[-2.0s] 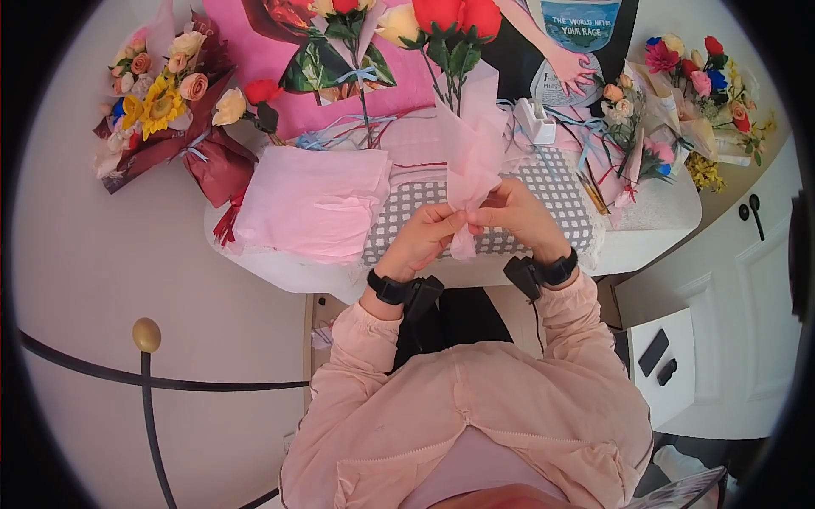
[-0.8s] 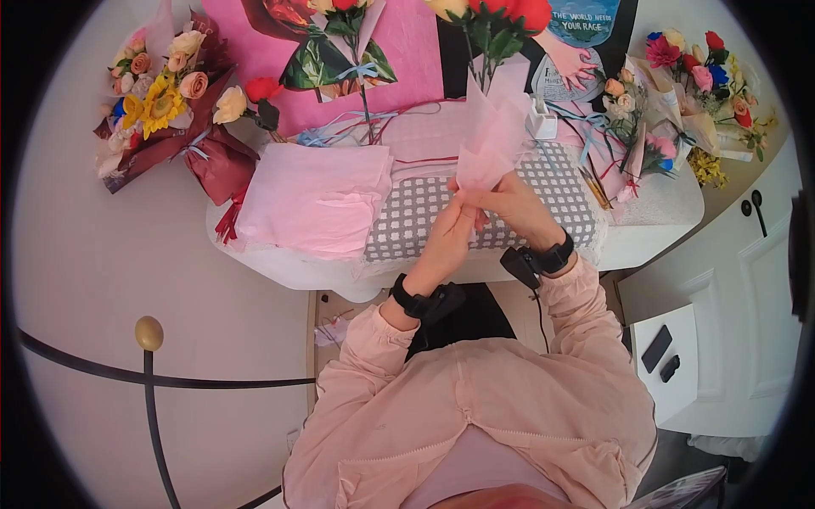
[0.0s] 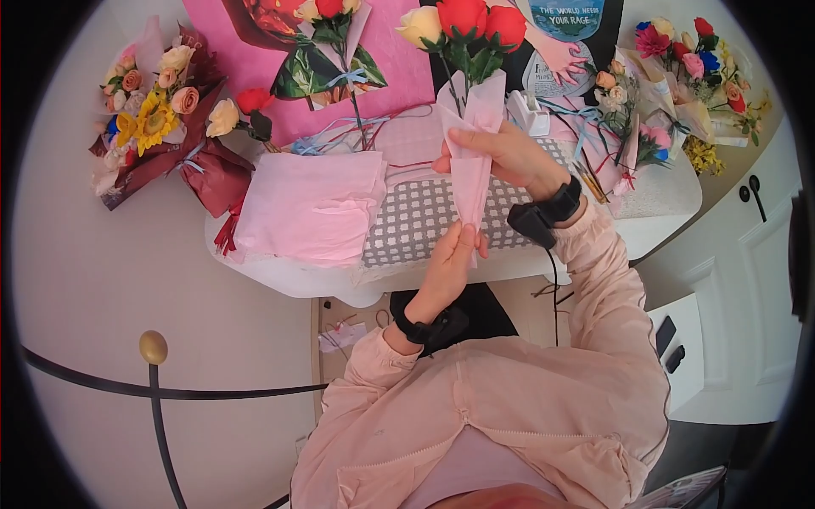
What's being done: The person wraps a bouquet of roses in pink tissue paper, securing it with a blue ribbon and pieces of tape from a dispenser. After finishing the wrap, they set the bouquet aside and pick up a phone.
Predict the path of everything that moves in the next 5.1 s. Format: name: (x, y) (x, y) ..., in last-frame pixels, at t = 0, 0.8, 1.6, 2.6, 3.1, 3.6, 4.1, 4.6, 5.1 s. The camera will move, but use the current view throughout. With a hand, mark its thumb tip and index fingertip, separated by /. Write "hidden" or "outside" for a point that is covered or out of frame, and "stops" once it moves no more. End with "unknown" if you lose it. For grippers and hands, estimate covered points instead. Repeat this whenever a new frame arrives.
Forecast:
rose bouquet in pink tissue paper: (470, 117) (452, 105) (387, 90) (429, 88) (407, 99) (430, 94) (422, 95) stops
light blue ribbon: hidden hidden hidden hidden hidden hidden (530, 112) (538, 80) (565, 177)
left hand: (467, 225)/(474, 247) (451, 203)/(462, 221) (411, 173)/(424, 188) (443, 175)/(456, 192) (421, 189)/(436, 204) (435, 180)/(451, 198) stops
right hand: (455, 129)/(444, 138) (514, 97)/(475, 105) (498, 155)/(490, 147) (564, 147)/(569, 144) (553, 155)/(558, 154) (539, 143)/(544, 142) (535, 111)/(542, 115) (572, 32)/(575, 43) (606, 162)/(608, 164)

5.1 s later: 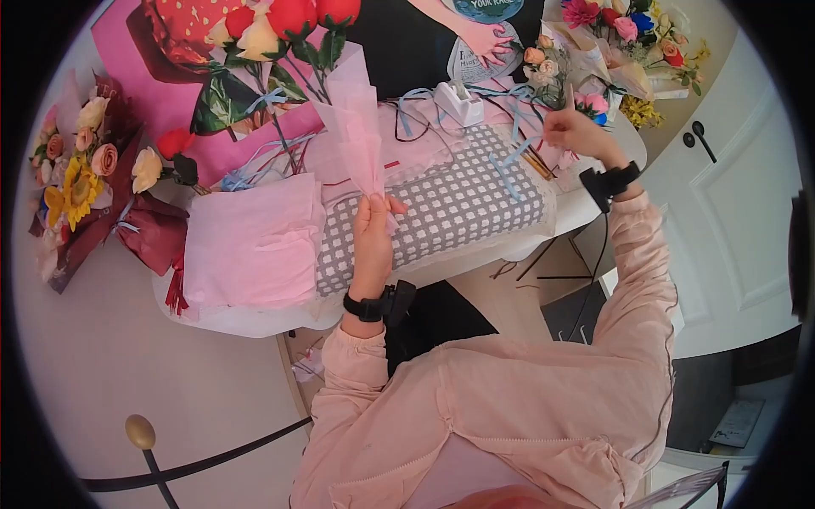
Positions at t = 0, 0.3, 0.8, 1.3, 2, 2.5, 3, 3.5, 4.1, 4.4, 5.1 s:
rose bouquet in pink tissue paper: (344, 108) (343, 110) (367, 90) (354, 82) (411, 82) (439, 95) (421, 101) (414, 133) (407, 169) (394, 169) (394, 174)
light blue ribbon: (508, 162) (499, 162) (496, 108) (418, 116) (399, 188) (405, 201) (397, 204) (393, 220) (418, 202) (447, 183) (459, 207)
left hand: (373, 195)/(391, 207) (372, 195)/(388, 206) (386, 187)/(405, 200) (381, 191)/(400, 208) (427, 188)/(448, 201) (431, 200)/(446, 216) (415, 203)/(437, 209) (415, 214)/(416, 211) (426, 220)/(425, 213) (435, 206)/(434, 199) (434, 201)/(437, 190)
right hand: (548, 139)/(551, 141) (539, 143)/(527, 119) (511, 115)/(512, 115) (461, 84)/(458, 92) (439, 194)/(435, 202) (438, 192)/(435, 202) (424, 195)/(420, 202) (424, 209)/(423, 215) (423, 228)/(429, 236) (421, 239)/(421, 245) (425, 247)/(431, 250)

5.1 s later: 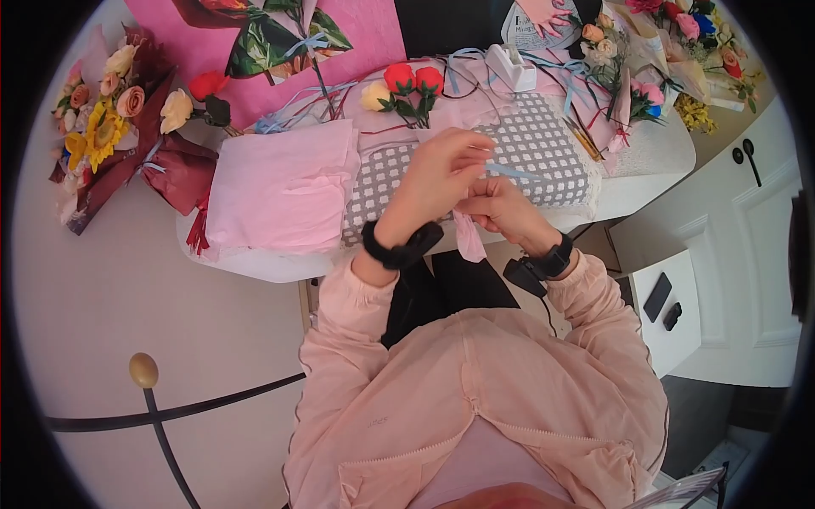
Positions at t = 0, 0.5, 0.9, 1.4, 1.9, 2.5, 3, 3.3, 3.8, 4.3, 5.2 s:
rose bouquet in pink tissue paper: (437, 127) (438, 141) (442, 108) (433, 100) (422, 94) (437, 93) (431, 144) (425, 156) (423, 159) (442, 151) (429, 159)
light blue ribbon: (502, 171) (473, 191) (473, 186) (464, 172) (465, 176) (462, 179) (458, 201) (447, 222) (445, 227) (462, 220) (469, 218)
left hand: (476, 159)/(481, 149) (444, 202)/(448, 200) (449, 194)/(452, 204) (445, 180)/(451, 171) (447, 179)/(453, 165) (450, 179)/(454, 169) (449, 204)/(444, 211) (439, 230)/(437, 236) (440, 234)/(443, 236) (458, 224)/(457, 235) (451, 225)/(457, 233)
right hand: (461, 208)/(467, 212) (458, 212)/(463, 223) (459, 202)/(458, 209) (454, 190)/(454, 196) (472, 164)/(470, 183) (459, 172)/(459, 185) (466, 198)/(470, 215) (454, 224)/(459, 229) (449, 228)/(458, 234) (470, 221)/(476, 227) (523, 190)/(521, 189)

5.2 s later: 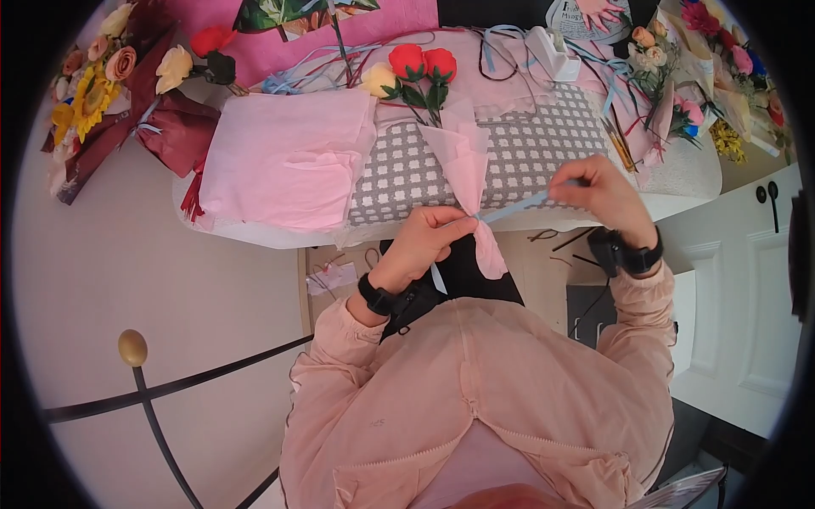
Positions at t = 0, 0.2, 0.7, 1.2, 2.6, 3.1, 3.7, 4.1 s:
light blue ribbon: (492, 215) (488, 216) (485, 218) (491, 214) (468, 220) (471, 231) (486, 215) (468, 230)
left hand: (471, 220)/(475, 228) (471, 219)/(477, 229) (471, 217)/(475, 227) (472, 226)/(473, 238) (434, 229)/(435, 224) (471, 243)/(479, 234) (463, 232)/(464, 217) (432, 222)/(444, 226)
right hand: (555, 195)/(552, 193) (592, 146)/(593, 138) (496, 215)/(486, 209) (484, 218)/(473, 216) (497, 206)/(477, 209) (488, 215)/(467, 222) (464, 219)/(472, 220) (493, 233)/(492, 228)

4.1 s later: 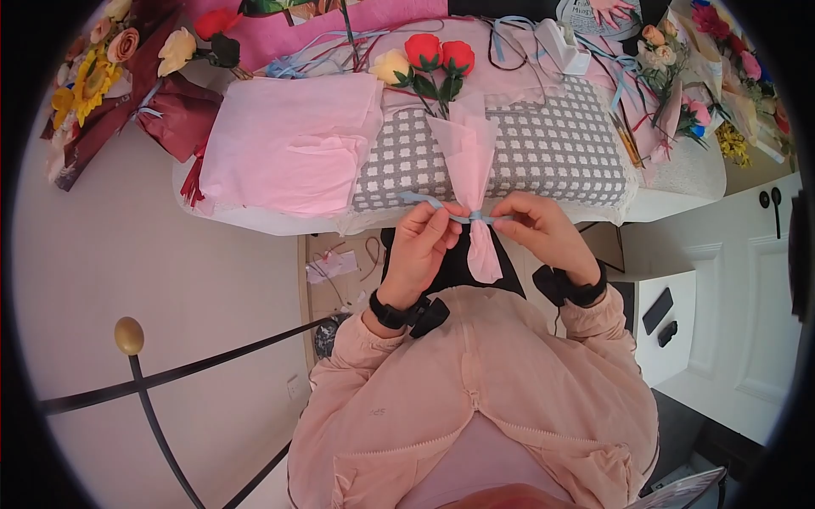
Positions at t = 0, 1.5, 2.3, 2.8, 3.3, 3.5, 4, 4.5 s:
rose bouquet in pink tissue paper: (462, 132) (499, 125) (496, 124) (493, 122) (497, 116) stops
light blue ribbon: (475, 218) (505, 196) (535, 192) (495, 213) (495, 196) (509, 206) (496, 195) (489, 189)
left hand: (439, 209)/(452, 213) (504, 202)/(508, 195) (514, 191)/(521, 179) (476, 213)/(480, 206) (482, 194)/(487, 184) (485, 192)/(496, 183) (485, 191)/(483, 190) (473, 180)/(476, 174)
right hand: (501, 221)/(499, 217) (510, 199)/(504, 185) (498, 207)/(495, 219) (499, 212)/(495, 206) (502, 198)/(504, 192) (503, 196)/(505, 190) (506, 199)/(509, 194) (511, 194)/(511, 192)

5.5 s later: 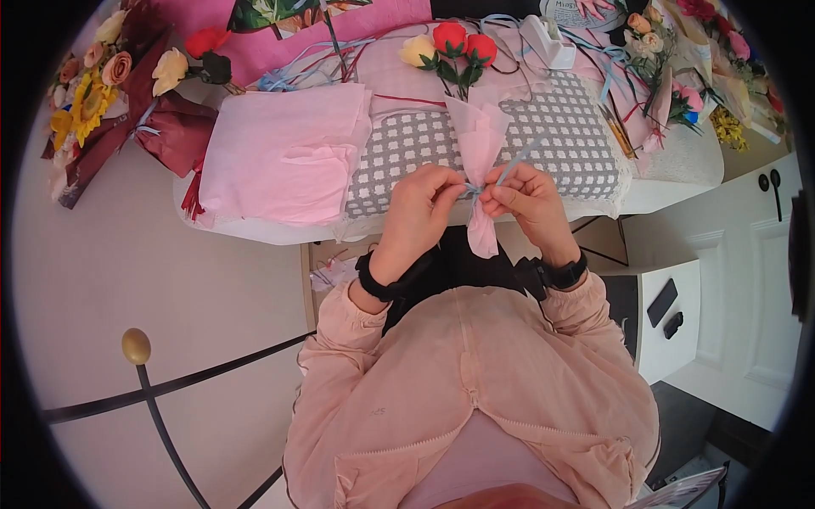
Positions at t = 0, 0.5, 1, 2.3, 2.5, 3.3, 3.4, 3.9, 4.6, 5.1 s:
rose bouquet in pink tissue paper: (474, 115) (476, 114) (474, 117) (473, 116) (473, 116) (474, 119) (474, 119) (472, 120) (473, 119) (486, 96)
left hand: (457, 187)/(458, 182) (462, 191)/(465, 183) (477, 181)/(482, 173) (466, 195)/(470, 182) (465, 189)/(473, 174) (456, 195)/(455, 187) (454, 193)/(456, 185) (457, 193)/(460, 182) (459, 199)/(456, 203) (480, 229)/(483, 215)
right hand: (496, 185)/(490, 182) (495, 174)/(493, 177) (483, 190)/(476, 188) (487, 190)/(485, 182) (486, 187)/(487, 181) (503, 206)/(503, 203) (502, 205)/(505, 204) (497, 207)/(499, 210) (498, 206)/(497, 214) (488, 192)/(479, 194)

